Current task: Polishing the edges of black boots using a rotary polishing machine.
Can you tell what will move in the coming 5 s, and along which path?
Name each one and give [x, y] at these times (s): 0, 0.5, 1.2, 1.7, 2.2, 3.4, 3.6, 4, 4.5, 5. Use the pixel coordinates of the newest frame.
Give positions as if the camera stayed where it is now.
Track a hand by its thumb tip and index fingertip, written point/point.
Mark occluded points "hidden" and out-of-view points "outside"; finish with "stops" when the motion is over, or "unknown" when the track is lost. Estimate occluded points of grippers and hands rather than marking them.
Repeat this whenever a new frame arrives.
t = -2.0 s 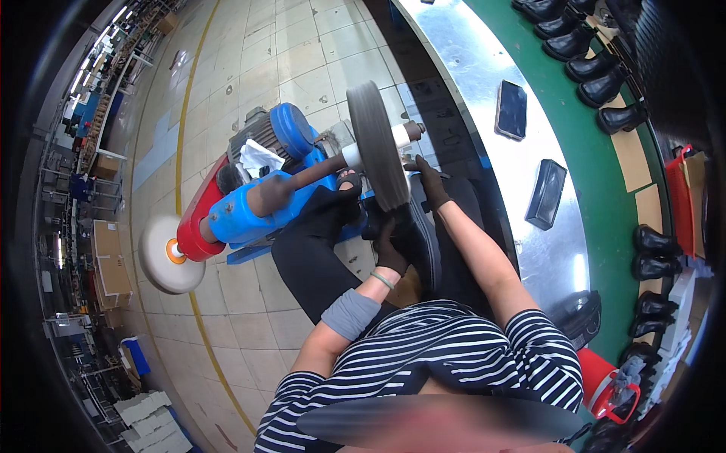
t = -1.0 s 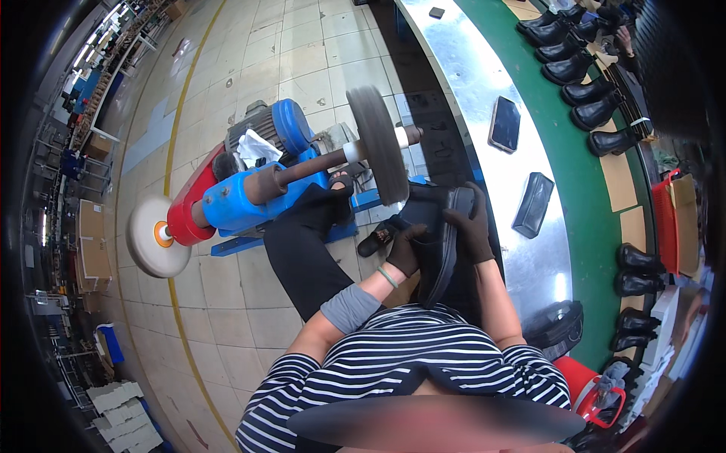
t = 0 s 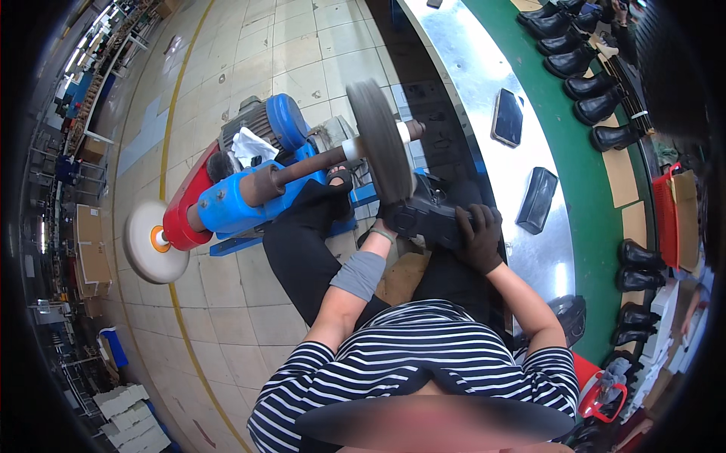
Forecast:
black ankle boot: [431, 222] [421, 214] [367, 222] [416, 236] [487, 182] [641, 224] stops
black ankle boot: [614, 137] [614, 137] [614, 137] [614, 137] [614, 137] [614, 137] [614, 137] [620, 151] [619, 163] [582, 128]
left hand: [401, 197]/[414, 185] [381, 189]/[389, 176] [367, 181]/[364, 170] [392, 209]/[404, 207] [445, 227]/[448, 196] [452, 223]/[449, 198] [468, 222]/[465, 195] [478, 222]/[473, 197] [473, 219]/[470, 194] [441, 203]/[448, 193]
right hand: [456, 237]/[461, 206] [442, 223]/[434, 195] [417, 230]/[409, 207] [448, 265]/[473, 235] [491, 250]/[490, 221] [608, 193]/[601, 190] [605, 171]/[599, 164] [620, 161]/[607, 155] [617, 175]/[619, 175] [634, 183]/[632, 157]

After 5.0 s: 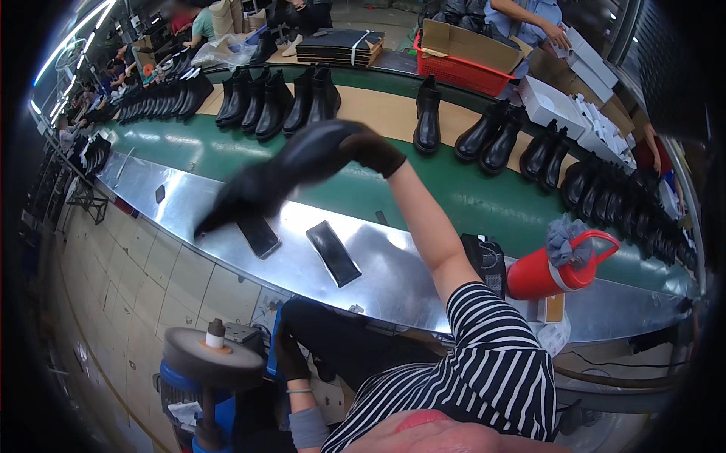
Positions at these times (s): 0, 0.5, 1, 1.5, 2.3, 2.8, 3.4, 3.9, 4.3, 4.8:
black ankle boot: [278, 176] [283, 361] [295, 371] [293, 381] [310, 363] [312, 365] [318, 341] [316, 345] [318, 368] [313, 363]
right hand: [339, 151]/[319, 136] [249, 342]/[257, 336] [238, 343]/[241, 351] [245, 327]/[243, 345] [244, 317]/[240, 335] [245, 330]/[242, 348] [323, 381]/[305, 352] [305, 370]/[300, 373] [331, 398]/[278, 386] [329, 380]/[280, 377]

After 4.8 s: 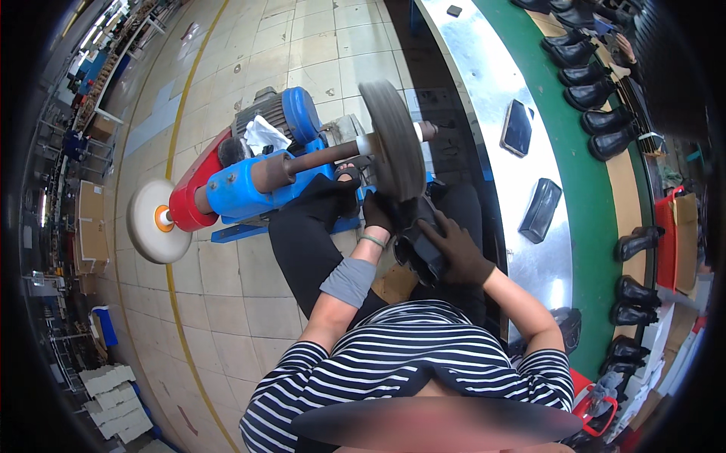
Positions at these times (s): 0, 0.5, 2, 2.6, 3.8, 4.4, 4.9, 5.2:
black ankle boot: [416, 236] [451, 245] [409, 246] [409, 227] [415, 235] [444, 237] [437, 230] [428, 215]
left hand: [367, 185]/[389, 178] [403, 237]/[415, 218] [403, 217]/[411, 218] [387, 204]/[398, 200] [395, 214]/[407, 210] [426, 227]/[437, 223] [407, 191]/[421, 185] [403, 187]/[420, 181]
right hand: [437, 266]/[422, 220] [502, 263]/[491, 221] [429, 174]/[403, 185] [423, 162]/[409, 168] [424, 170]/[415, 159] [463, 217]/[474, 187] [427, 219]/[438, 177] [406, 217]/[422, 181]

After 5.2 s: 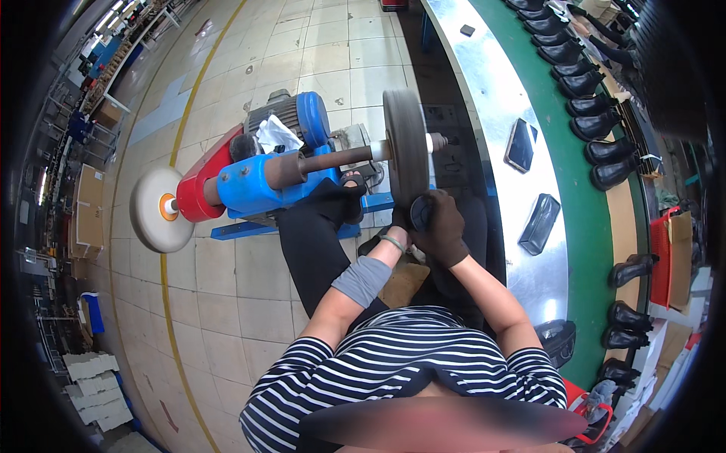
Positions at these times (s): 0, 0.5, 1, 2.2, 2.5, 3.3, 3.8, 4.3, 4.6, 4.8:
black ankle boot: [431, 224] [434, 232] [417, 224] [393, 222] [392, 230] [634, 255] stops
black rectangular polishing wax block: [540, 223] [540, 223] [540, 223] [540, 223] [540, 223] [540, 223] [563, 210] [514, 205] [422, 212] [417, 219]
left hand: [407, 196]/[424, 191] [407, 202]/[425, 199] [392, 195]/[411, 185] [367, 203]/[380, 201] [349, 202]/[366, 203] [457, 251]/[465, 243] [435, 240]/[444, 238] [440, 245]/[444, 228] [425, 229]/[424, 218] [429, 228]/[428, 215]
right hand: [411, 224]/[430, 189] [440, 254]/[465, 214] [439, 238]/[438, 203] [436, 230]/[439, 212] [436, 243]/[442, 206] [610, 258]/[606, 251] [551, 219]/[576, 214] [491, 219]/[508, 206] [406, 238]/[420, 224] [404, 234]/[423, 222]

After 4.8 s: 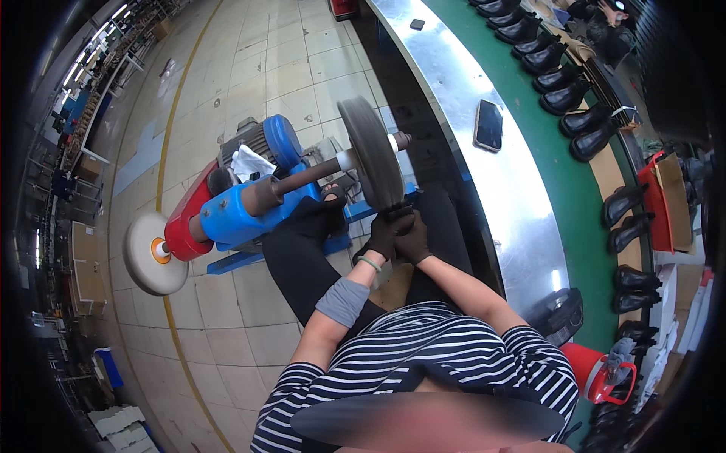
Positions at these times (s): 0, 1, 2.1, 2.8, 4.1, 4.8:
black ankle boot: [594, 140] [594, 140] [594, 140] [610, 155] [387, 234] [392, 229]
black rectangular polishing wax block: [397, 213] [394, 213] [511, 205] stops
left hand: [410, 219]/[407, 208] [406, 220]/[400, 210] [457, 225]/[460, 191] [462, 222]/[464, 192] [366, 202]/[366, 194] [382, 197]/[385, 189]
right hand: [388, 230]/[405, 215] [384, 228]/[402, 215] [566, 160]/[559, 158] [593, 180]/[597, 174] [379, 162]/[361, 167] [409, 157]/[383, 173]

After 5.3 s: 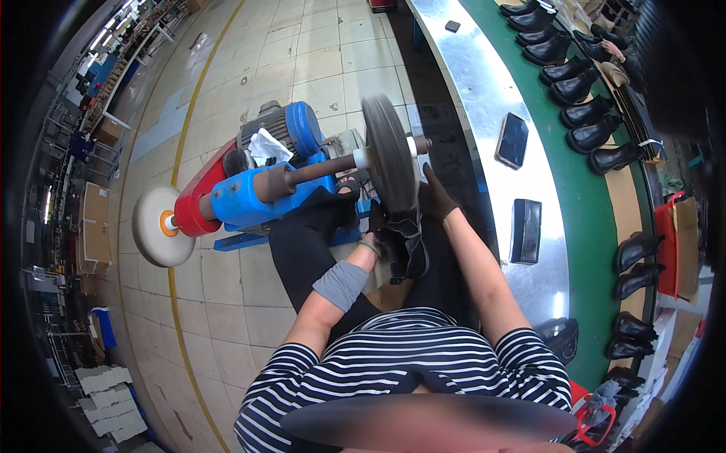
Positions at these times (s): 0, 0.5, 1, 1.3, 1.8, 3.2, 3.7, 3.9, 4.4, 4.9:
black ankle boot: [402, 238] [448, 245] [449, 236] [437, 223] [453, 245] [409, 259] [406, 228] [394, 227] [402, 232] [407, 240]
left hand: [378, 199]/[398, 196] [433, 217]/[447, 220] [406, 211]/[424, 212] [372, 189]/[398, 181] [387, 196]/[421, 195] [379, 252]/[400, 250] [403, 233]/[405, 217] [396, 234]/[396, 218] [387, 210]/[397, 209] [387, 221]/[400, 218]
right hand: [425, 164]/[396, 175] [471, 203]/[458, 196] [452, 267]/[453, 250] [452, 227]/[436, 221] [474, 275]/[464, 254] [458, 240]/[452, 228] [430, 202]/[414, 209] [413, 200]/[403, 212] [424, 169]/[410, 183] [410, 164]/[395, 171]

